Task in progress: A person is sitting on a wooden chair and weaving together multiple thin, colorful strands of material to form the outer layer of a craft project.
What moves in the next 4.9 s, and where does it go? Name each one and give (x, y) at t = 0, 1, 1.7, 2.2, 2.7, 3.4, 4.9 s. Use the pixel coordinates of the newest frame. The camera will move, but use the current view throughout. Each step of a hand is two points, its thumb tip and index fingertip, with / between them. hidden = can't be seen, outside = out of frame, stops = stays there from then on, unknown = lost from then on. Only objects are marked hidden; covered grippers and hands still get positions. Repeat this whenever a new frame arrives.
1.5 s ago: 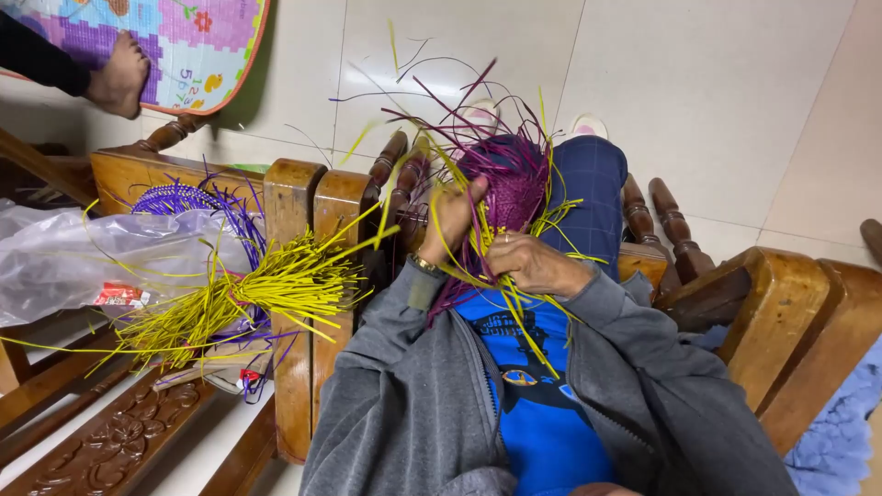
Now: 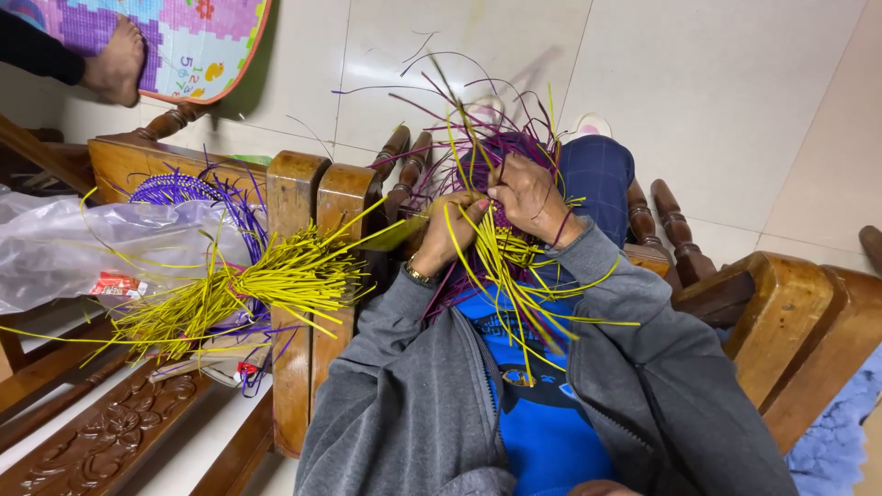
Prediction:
left hand: (486, 199)/(489, 207) (477, 201)/(480, 206) (490, 209)/(487, 212) (483, 195)/(482, 207) (478, 201)/(475, 215) (483, 210)/(479, 212) (465, 214)/(470, 213)
right hand: (488, 187)/(493, 185) (491, 195)/(491, 190) (482, 186)/(475, 189) (498, 213)/(486, 219) (481, 218)/(481, 211) (486, 188)/(473, 192) (473, 208)/(469, 202)

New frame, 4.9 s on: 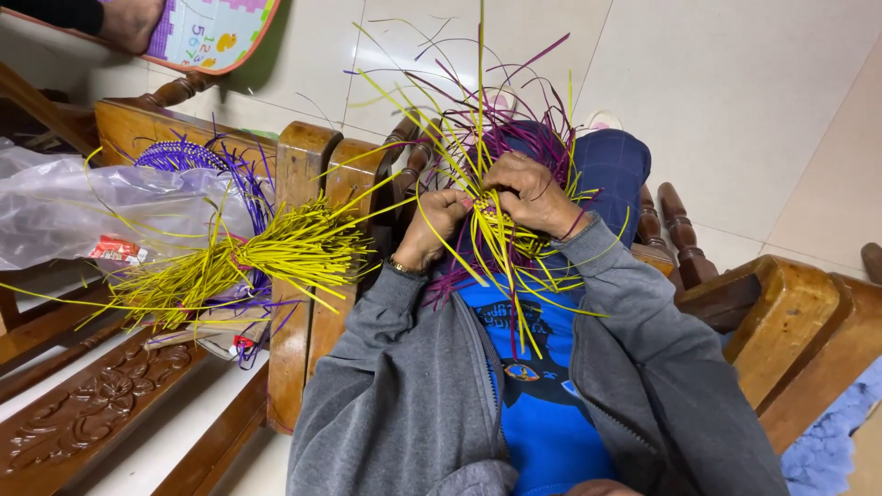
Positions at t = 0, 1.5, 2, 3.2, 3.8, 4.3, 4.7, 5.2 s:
right hand: (485, 195)/(482, 188) (512, 242)/(483, 205) (493, 189)/(492, 175) (487, 194)/(486, 185) (497, 231)/(481, 207) (485, 186)/(481, 185) (490, 213)/(485, 209) (499, 191)/(487, 186)

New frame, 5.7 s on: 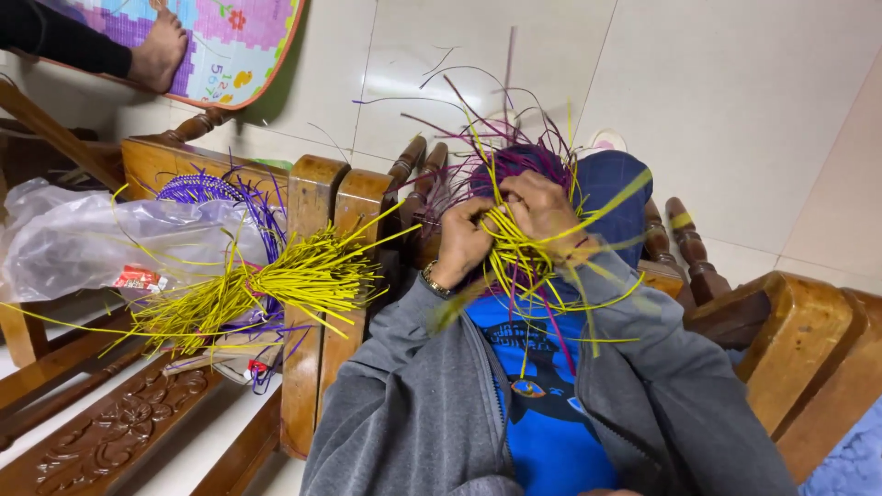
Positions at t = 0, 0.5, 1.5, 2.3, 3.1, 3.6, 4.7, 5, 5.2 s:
magenta and yellow woven basket: (515, 209) (519, 209) (527, 214) (525, 211) (534, 205) (522, 210) (525, 215) (531, 217) (532, 218)
left hand: (498, 213)/(500, 206) (508, 236)/(498, 221) (507, 196)/(503, 199) (514, 202)/(512, 198) (511, 191)/(507, 191) (504, 203)/(507, 204) (508, 207)/(508, 209) (512, 217)/(517, 207) (515, 207)/(517, 208)
right hand: (512, 197)/(498, 188) (498, 199)/(490, 204) (502, 265)/(480, 279) (521, 207)/(520, 194) (463, 237)/(455, 243) (533, 209)/(534, 192) (525, 207)/(522, 210) (518, 188)/(520, 188) (528, 177)/(527, 172)

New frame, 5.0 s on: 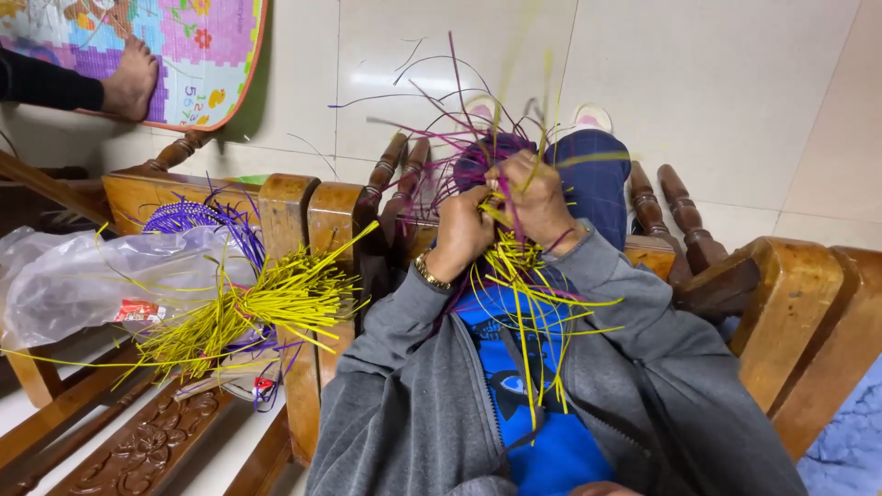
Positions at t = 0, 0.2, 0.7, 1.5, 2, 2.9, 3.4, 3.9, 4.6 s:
magenta and yellow woven basket: (506, 209) (508, 210) (505, 207) (506, 204) (492, 204) stops
left hand: (489, 210)/(494, 200) (491, 200)/(493, 201) (489, 198)/(491, 189) (480, 181)/(483, 192) (458, 206)/(455, 213) (452, 218)/(458, 219) (458, 219)/(463, 217) (460, 220)/(465, 212) (458, 211)/(462, 204)
right hand: (486, 183)/(488, 182) (497, 170)/(495, 165) (496, 196)/(500, 187) (482, 289)/(465, 310) (474, 209)/(478, 201) (460, 228)/(454, 209) (465, 209)/(469, 214) (466, 201)/(466, 208) (470, 203)/(474, 200)

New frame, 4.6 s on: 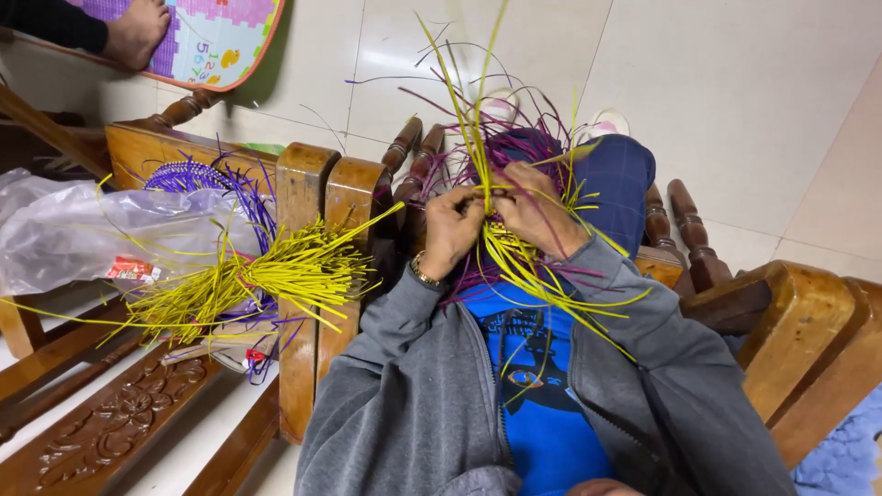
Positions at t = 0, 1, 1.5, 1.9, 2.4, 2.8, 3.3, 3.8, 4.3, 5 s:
left hand: (478, 204)/(484, 198) (490, 199)/(488, 194) (486, 199)/(494, 204) (489, 197)/(493, 197) (500, 216)/(503, 204) (490, 205)/(497, 195) (489, 204)/(502, 198) (493, 202)/(503, 195) (510, 192)/(514, 189) (507, 191)/(496, 185)
right hand: (494, 197)/(498, 194) (509, 204)/(499, 194) (503, 213)/(500, 215) (505, 186)/(493, 182) (504, 197)/(502, 198) (502, 193)/(504, 189) (504, 198)/(502, 190) (509, 184)/(508, 188) (529, 191)/(520, 184) (487, 306)/(477, 273)

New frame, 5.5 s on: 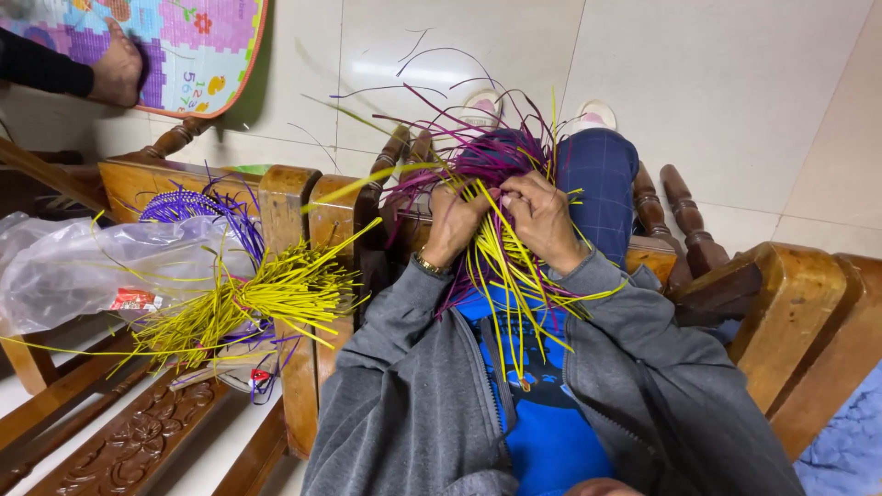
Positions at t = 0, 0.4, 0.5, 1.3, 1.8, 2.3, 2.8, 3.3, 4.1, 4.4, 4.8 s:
magenta and yellow woven basket: (502, 201) (501, 201) (500, 202) (506, 209) (509, 213) (511, 229) (505, 220) (498, 211) (491, 217) stops
left hand: (497, 192)/(490, 193) (495, 200)/(486, 194) (502, 195)/(497, 183) (496, 186)/(480, 190) (504, 204)/(485, 204) (485, 241)/(482, 229) (478, 208)/(466, 192) (488, 198)/(469, 191) (477, 209)/(472, 218) (485, 216)/(487, 202) (487, 212)/(486, 203)
right hand: (506, 194)/(500, 187) (505, 190)/(497, 182) (505, 189)/(496, 185) (415, 281)/(424, 284) (424, 296)/(432, 299) (562, 129)/(557, 115) (538, 162)/(531, 163) (492, 250)/(520, 167) (485, 222)/(477, 223) (478, 197)/(474, 199) (488, 201)/(486, 196)

